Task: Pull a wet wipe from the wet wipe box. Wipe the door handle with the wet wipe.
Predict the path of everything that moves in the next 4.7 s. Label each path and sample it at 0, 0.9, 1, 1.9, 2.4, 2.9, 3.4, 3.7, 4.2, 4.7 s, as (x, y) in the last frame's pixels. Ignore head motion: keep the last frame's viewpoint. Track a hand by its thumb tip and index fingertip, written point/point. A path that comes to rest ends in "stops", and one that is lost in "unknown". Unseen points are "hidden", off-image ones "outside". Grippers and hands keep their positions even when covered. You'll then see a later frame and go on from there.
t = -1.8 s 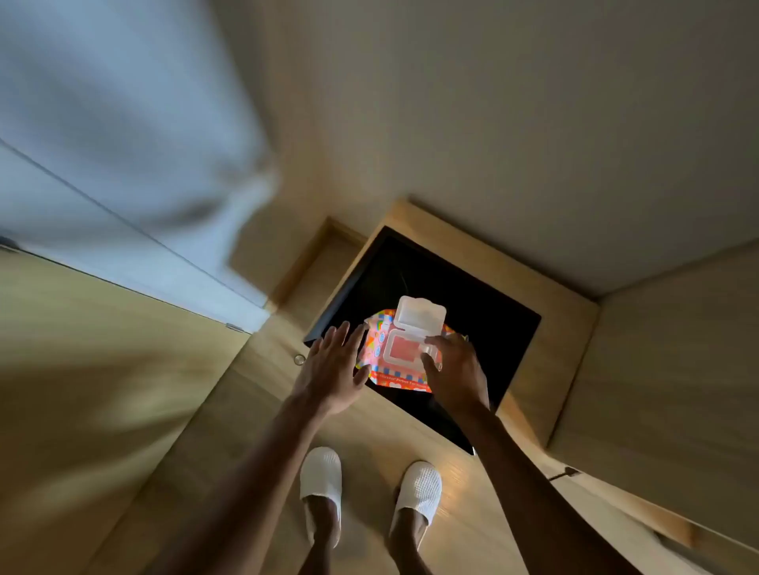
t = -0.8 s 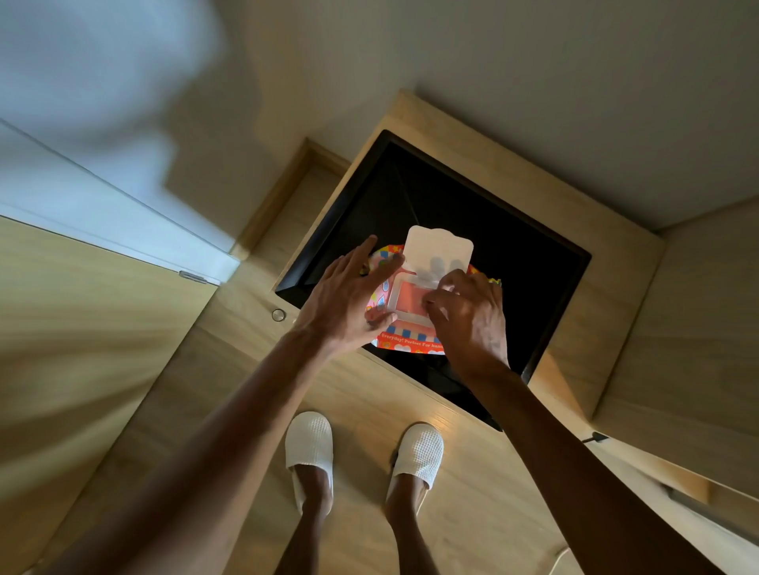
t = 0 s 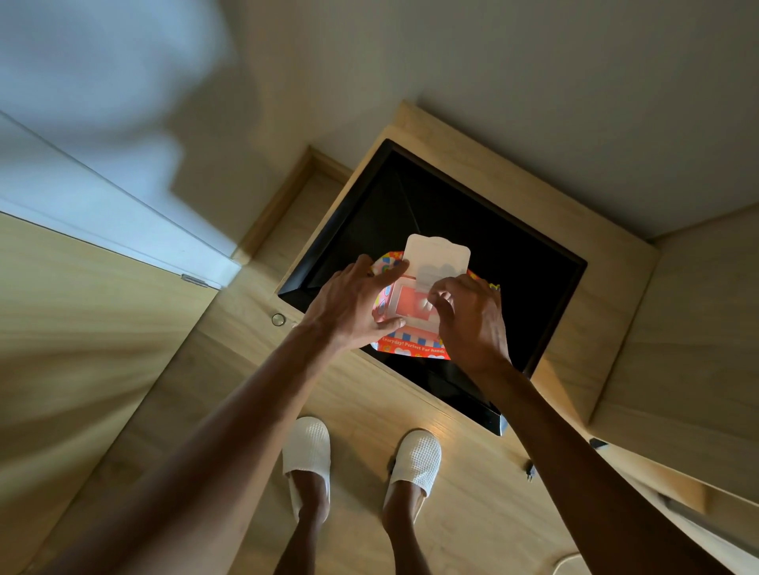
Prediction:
white wet wipe: (427, 303) (468, 275) (487, 256) hidden hidden hidden hidden hidden hidden hidden
left hand: (403, 323)/(400, 261) (438, 306)/(427, 275) (459, 279)/(443, 274) unknown
right hand: (432, 307)/(436, 299) (514, 221)/(514, 229) (556, 187)/(564, 195) unknown

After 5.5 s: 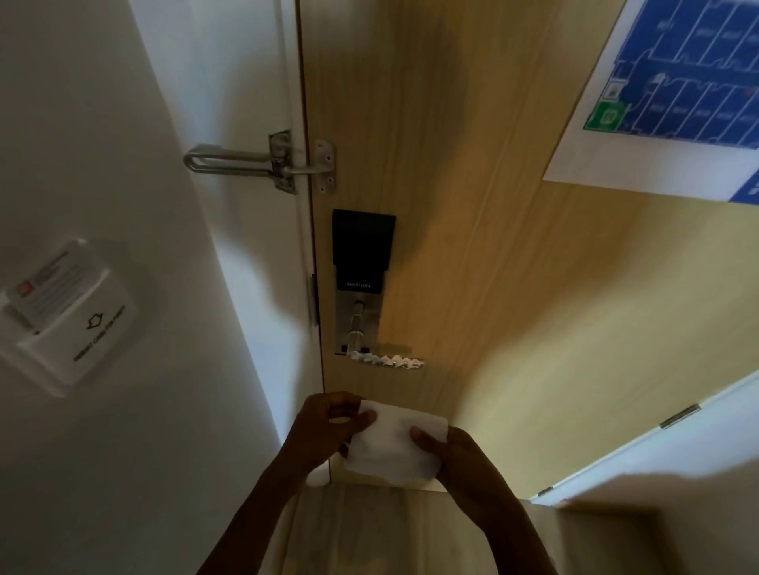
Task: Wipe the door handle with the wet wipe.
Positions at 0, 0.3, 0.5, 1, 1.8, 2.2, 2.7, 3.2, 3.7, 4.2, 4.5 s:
white wet wipe: (395, 442) (396, 428) (403, 433) (441, 340) (398, 366) (404, 372) (426, 396) (452, 381) (456, 369) (463, 367) (451, 361)
left hand: (373, 413)/(371, 403) (373, 408)/(370, 398) (374, 407)/(375, 397) (338, 345)/(346, 345) (344, 330)/(347, 337) stops
right hand: (413, 430)/(407, 422) (409, 420)/(409, 412) (423, 417)/(414, 415) (438, 352)/(430, 331) (409, 387)/(394, 349) (416, 389)/(403, 350) (434, 392)/(422, 352) (477, 364)/(455, 363) (482, 345)/(456, 346) (476, 364)/(468, 344) (459, 348)/(447, 336)

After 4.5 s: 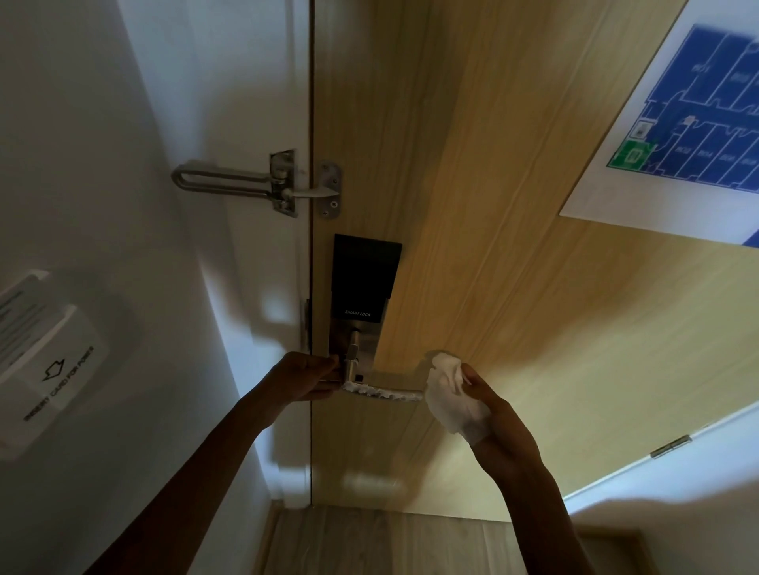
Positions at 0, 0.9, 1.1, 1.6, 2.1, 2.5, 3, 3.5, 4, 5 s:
white wet wipe: (453, 397) (449, 388) (441, 379) (361, 380) (375, 365) (384, 367) (385, 373) (401, 378) (444, 410) (356, 389)
left hand: (337, 359)/(343, 367) (339, 358)/(345, 368) (339, 358)/(345, 368) (319, 346)/(334, 365) (319, 345)/(327, 357) (317, 351)/(326, 360) (322, 356)/(331, 366) (324, 359)/(331, 371) stops
right hand: (462, 384)/(449, 370) (459, 368)/(455, 362) (451, 355)/(447, 351) (357, 369)/(349, 372) (356, 387)/(349, 382) (366, 389)/(358, 387) (370, 396)/(364, 389) (396, 402)/(387, 388) (453, 382)/(445, 379) (364, 364)/(357, 361)

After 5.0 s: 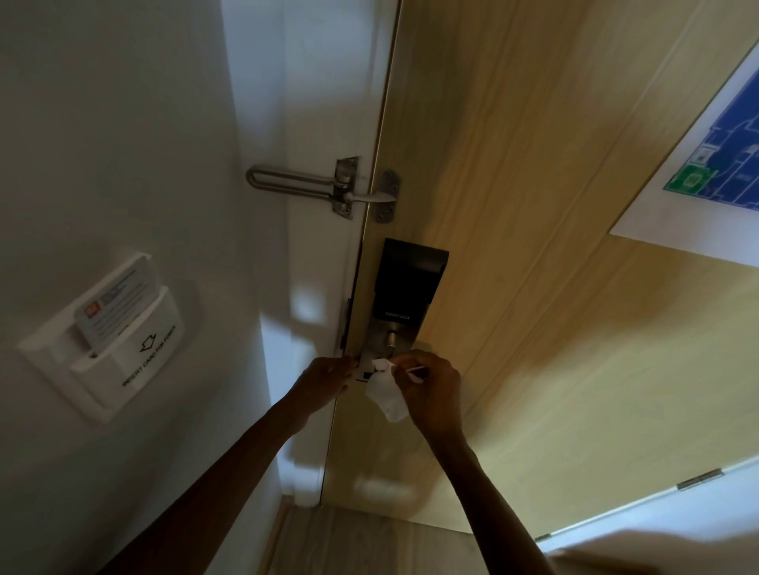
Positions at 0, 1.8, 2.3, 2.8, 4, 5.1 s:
white wet wipe: (388, 389) (381, 383) (382, 376) (388, 381) (451, 396) (454, 405)
right hand: (397, 366)/(391, 362) (377, 411)/(380, 396) (375, 405)/(381, 382) (386, 407)/(393, 381) (448, 420)/(448, 405) (457, 404)/(459, 389)

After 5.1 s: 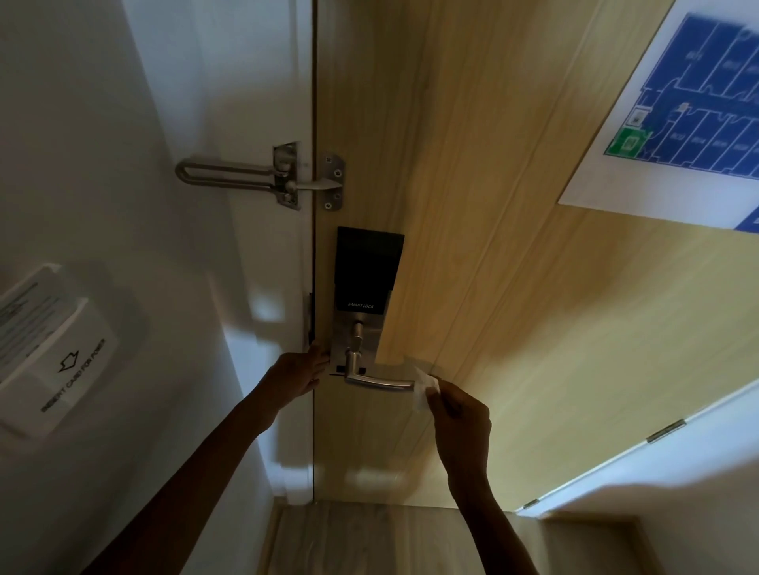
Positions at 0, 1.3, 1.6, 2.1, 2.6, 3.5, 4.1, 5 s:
white wet wipe: (425, 387) (409, 372) (365, 375) (418, 382) (418, 396) (357, 390) (355, 388) (426, 380)
right hand: (428, 385)/(429, 370) (395, 381)/(393, 377) (363, 370)/(362, 381) (405, 379)/(404, 379) (426, 395)/(427, 390) (368, 393)/(361, 388) (361, 394)/(358, 388) (424, 385)/(428, 372)

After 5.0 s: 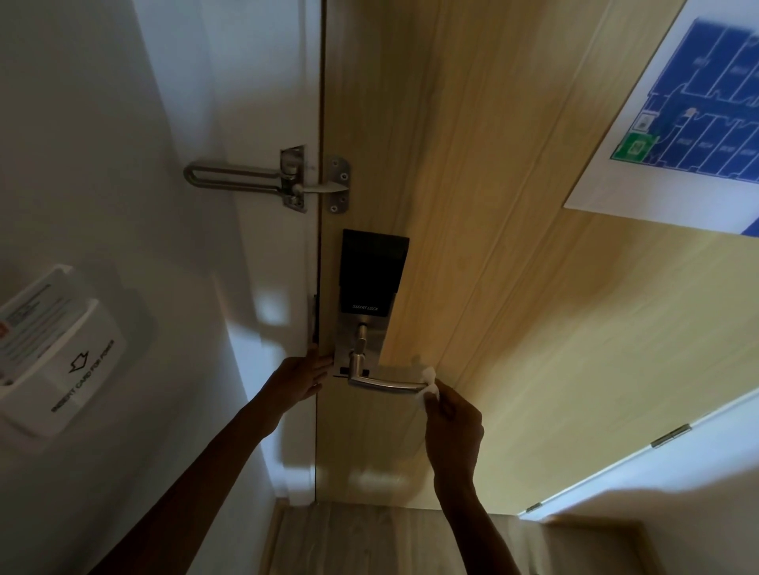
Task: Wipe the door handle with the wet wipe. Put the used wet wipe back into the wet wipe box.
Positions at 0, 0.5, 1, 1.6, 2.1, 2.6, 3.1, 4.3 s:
white wet wipe: (429, 383) (422, 391) (371, 382) (412, 386) (444, 403) (573, 536) outside outside
left hand: (318, 346)/(334, 359) (319, 348)/(333, 360) (320, 350)/(338, 363) (323, 355)/(336, 365) (333, 376)/(344, 392) (455, 497)/(455, 514) outside outside
right hand: (428, 388)/(431, 375) (416, 387)/(414, 371) (394, 407)/(384, 382) (419, 406)/(411, 386) (450, 405)/(444, 387) (587, 549)/(573, 534) outside outside

